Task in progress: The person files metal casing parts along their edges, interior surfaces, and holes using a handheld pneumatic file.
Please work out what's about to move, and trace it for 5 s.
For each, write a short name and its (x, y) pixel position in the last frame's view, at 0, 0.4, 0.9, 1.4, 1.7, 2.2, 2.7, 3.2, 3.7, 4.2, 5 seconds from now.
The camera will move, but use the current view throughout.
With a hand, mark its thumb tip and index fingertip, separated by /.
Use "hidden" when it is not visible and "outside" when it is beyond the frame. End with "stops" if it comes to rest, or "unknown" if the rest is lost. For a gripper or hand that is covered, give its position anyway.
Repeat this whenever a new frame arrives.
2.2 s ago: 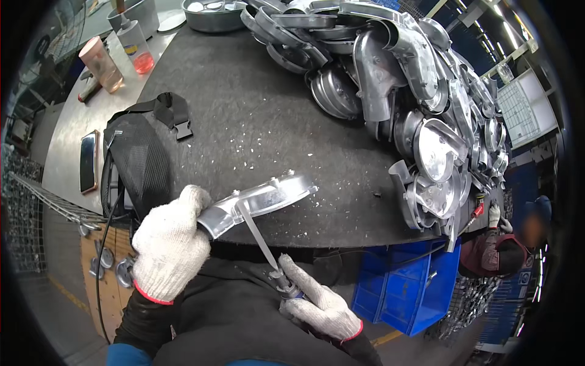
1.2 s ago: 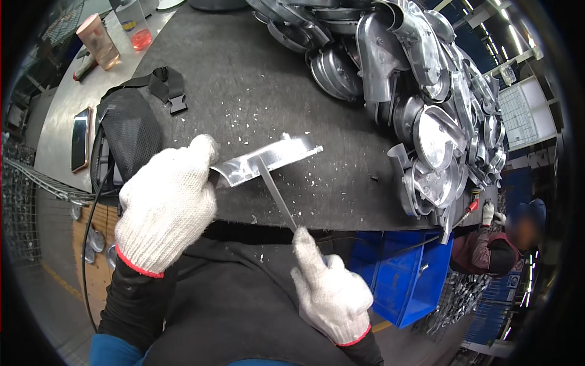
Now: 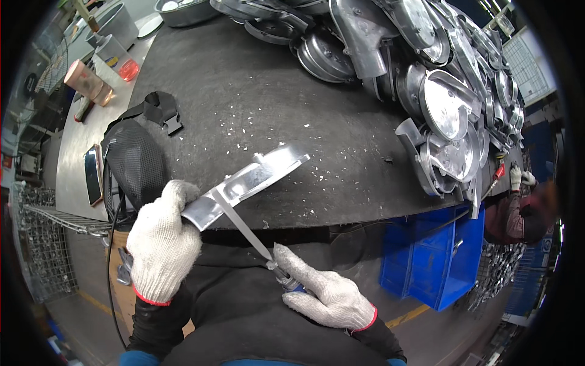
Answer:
pneumatic file with blue handle: (280, 271) (279, 264) (286, 259) (261, 285) (262, 281) (254, 291) (254, 294) (261, 287) (268, 276) (327, 178) (342, 215)
silver metal casing: (248, 183) (247, 182) (243, 177) (239, 190) (239, 190) (242, 187) (241, 189) (242, 190) (184, 235) hidden hidden
left hand: (193, 207)/(192, 193) (191, 205)/(192, 193) (192, 209)/(189, 196) (192, 216)/(188, 202) (192, 219)/(188, 202) (198, 219)/(192, 201) (195, 221)/(195, 202) (199, 217)/(195, 204) (154, 253)/(157, 247) (228, 181)/(236, 154) (211, 209)/(206, 200)
right hand: (286, 299)/(280, 244) (289, 298)/(276, 256) (295, 285)/(276, 250) (273, 309)/(253, 258) (273, 305)/(257, 256) (266, 313)/(246, 264) (265, 316)/(245, 267) (272, 309)/(256, 262) (279, 307)/(267, 251) (313, 212)/(338, 164) (339, 250)/(352, 199)

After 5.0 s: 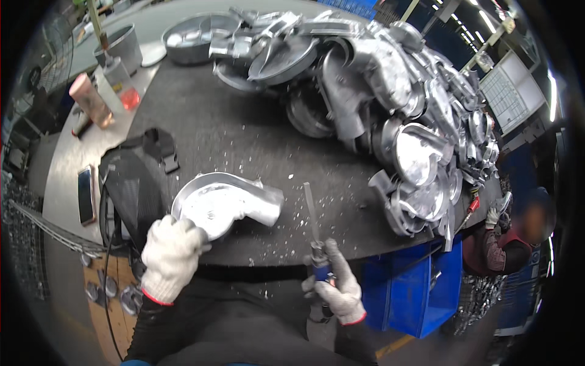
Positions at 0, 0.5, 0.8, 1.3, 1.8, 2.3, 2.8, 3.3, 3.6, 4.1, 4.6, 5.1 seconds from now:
pneumatic file with blue handle: (319, 256) (301, 308) (293, 311) (296, 304) (307, 292) (306, 293) (297, 294) (300, 293) (296, 289) (292, 289) (292, 289) (295, 276)
silver metal casing: (222, 203) (223, 232) (223, 231) (224, 230) (239, 233) (238, 233) (239, 240) stops
left hand: (202, 248)/(198, 239) (205, 263)/(194, 245) (209, 269)/(194, 243) (210, 265)/(198, 241) (219, 269)/(212, 241) (220, 271)/(211, 243) (221, 282)/(212, 253) (218, 280)/(212, 257) (218, 279)/(211, 253) (215, 278)/(209, 249) (217, 279)/(209, 247) (221, 282)/(211, 250)
right hand: (316, 286)/(328, 243) (306, 327)/(306, 298) (293, 329)/(296, 297) (295, 322)/(298, 292) (318, 310)/(309, 276) (313, 312)/(304, 280) (294, 313)/(303, 279) (297, 311)/(307, 278) (295, 307)/(303, 270) (292, 310)/(292, 271) (297, 314)/(298, 280) (293, 292)/(303, 260)

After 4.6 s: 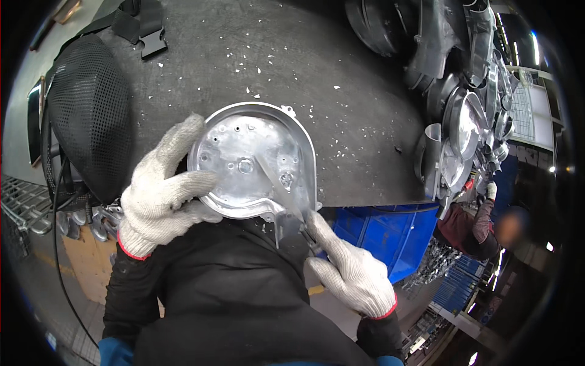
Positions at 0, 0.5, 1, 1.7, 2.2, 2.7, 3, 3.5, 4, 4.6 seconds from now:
pneumatic file with blue handle: (311, 237) (325, 225) (327, 222) (303, 204) (298, 211) (299, 209) (317, 234) (313, 239) (313, 232) (309, 232)
silver metal casing: (252, 165) (257, 168) (258, 166) (259, 162) (269, 156) (267, 153) (274, 159) (274, 158) (270, 155) (269, 155)
left hand: (216, 223)/(207, 177) (226, 232)/(212, 183) (226, 226)/(212, 178) (221, 209)/(218, 129) (220, 181)/(218, 114) (216, 180)/(216, 111) (225, 190)/(229, 121) (225, 191)/(228, 137) (221, 191)/(222, 138) (226, 187)/(227, 117)
right hand: (315, 271)/(317, 224) (324, 250)/(333, 203) (324, 249)/(333, 199) (307, 240)/(310, 183) (302, 238)/(299, 182) (302, 237)/(302, 180) (317, 257)/(317, 202) (316, 266)/(314, 214) (317, 261)/(317, 207) (317, 256)/(306, 203)

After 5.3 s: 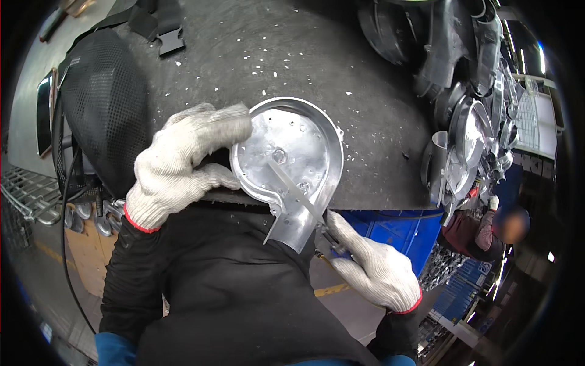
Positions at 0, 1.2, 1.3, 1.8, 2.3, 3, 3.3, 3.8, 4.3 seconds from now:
pneumatic file with blue handle: (332, 238) (313, 259) (314, 257) (298, 223) (287, 201) (301, 201) (290, 215) (315, 194) (300, 214)
silver metal casing: (286, 158) (304, 163) (314, 109) (235, 112) (224, 111) (250, 119) (256, 115) (262, 110) (260, 110)
left hand: (233, 183)/(241, 125) (330, 126)/(344, 127) (294, 73)/(320, 61) (194, 123)/(202, 75) (194, 126)/(193, 91) (195, 144)/(214, 99) (197, 143)/(208, 99) (201, 134)/(202, 88) (207, 132)/(201, 85)
right hand: (335, 264)/(334, 213) (311, 295)/(321, 237) (311, 294)/(322, 236) (298, 251)/(307, 193) (288, 247)/(295, 175) (302, 247)/(315, 187) (302, 253)/(290, 194) (319, 238)/(325, 188) (311, 255)/(305, 200)

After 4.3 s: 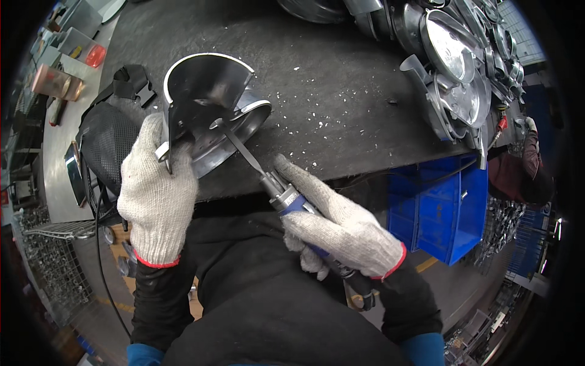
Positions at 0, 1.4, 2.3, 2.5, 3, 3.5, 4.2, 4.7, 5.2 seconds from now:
pneumatic file with blue handle: (277, 189) (304, 206) (273, 182) (257, 163) (262, 129) (269, 157) (272, 168) (265, 152) (264, 178)
silver metal casing: (214, 113) (172, 126) (179, 109) (178, 112) (185, 105) (189, 102) (192, 107) (180, 119) (177, 119)
left hand: (180, 143)/(162, 113) (134, 140)/(160, 61) (135, 117)/(154, 53) (130, 124)/(153, 62) (155, 107)/(166, 37) (132, 85)/(162, 37) (133, 104)/(164, 49) (121, 111)/(150, 49) (124, 111)/(145, 53)
right hand: (289, 225)/(289, 178) (309, 250)/(317, 183) (285, 217)/(278, 155) (272, 200)/(262, 149) (304, 184)/(266, 123) (290, 179)/(268, 129) (291, 193)/(273, 141) (285, 206)/(267, 143) (277, 216)/(273, 157)

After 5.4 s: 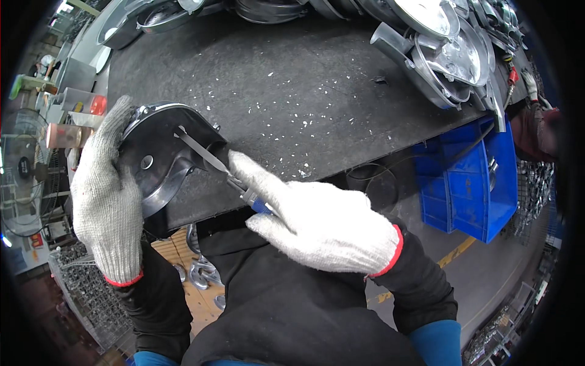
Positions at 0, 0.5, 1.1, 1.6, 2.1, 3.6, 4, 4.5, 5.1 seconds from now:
pneumatic file with blue handle: (244, 189) (237, 188) (245, 194) (331, 197) (332, 194) (302, 215) (298, 223) (314, 217) (328, 212)
silver metal casing: (166, 154) (164, 155) (162, 169) (156, 202) (192, 182) (202, 194) (205, 192) (205, 189) (209, 186)
left hand: (121, 158)/(122, 110) (121, 156)/(121, 109) (121, 194)/(111, 147) (130, 210)/(114, 193) (157, 210)/(136, 198) (157, 226)/(154, 212) (161, 226)/(157, 210) (168, 223)/(155, 203) (174, 220)/(165, 195)
right hand: (261, 224)/(254, 155) (258, 237)/(240, 162) (258, 228)/(251, 174) (319, 249)/(333, 169) (332, 228)/(338, 172) (311, 237)/(302, 198) (321, 227)/(293, 200) (328, 236)/(314, 196) (345, 240)/(323, 180)

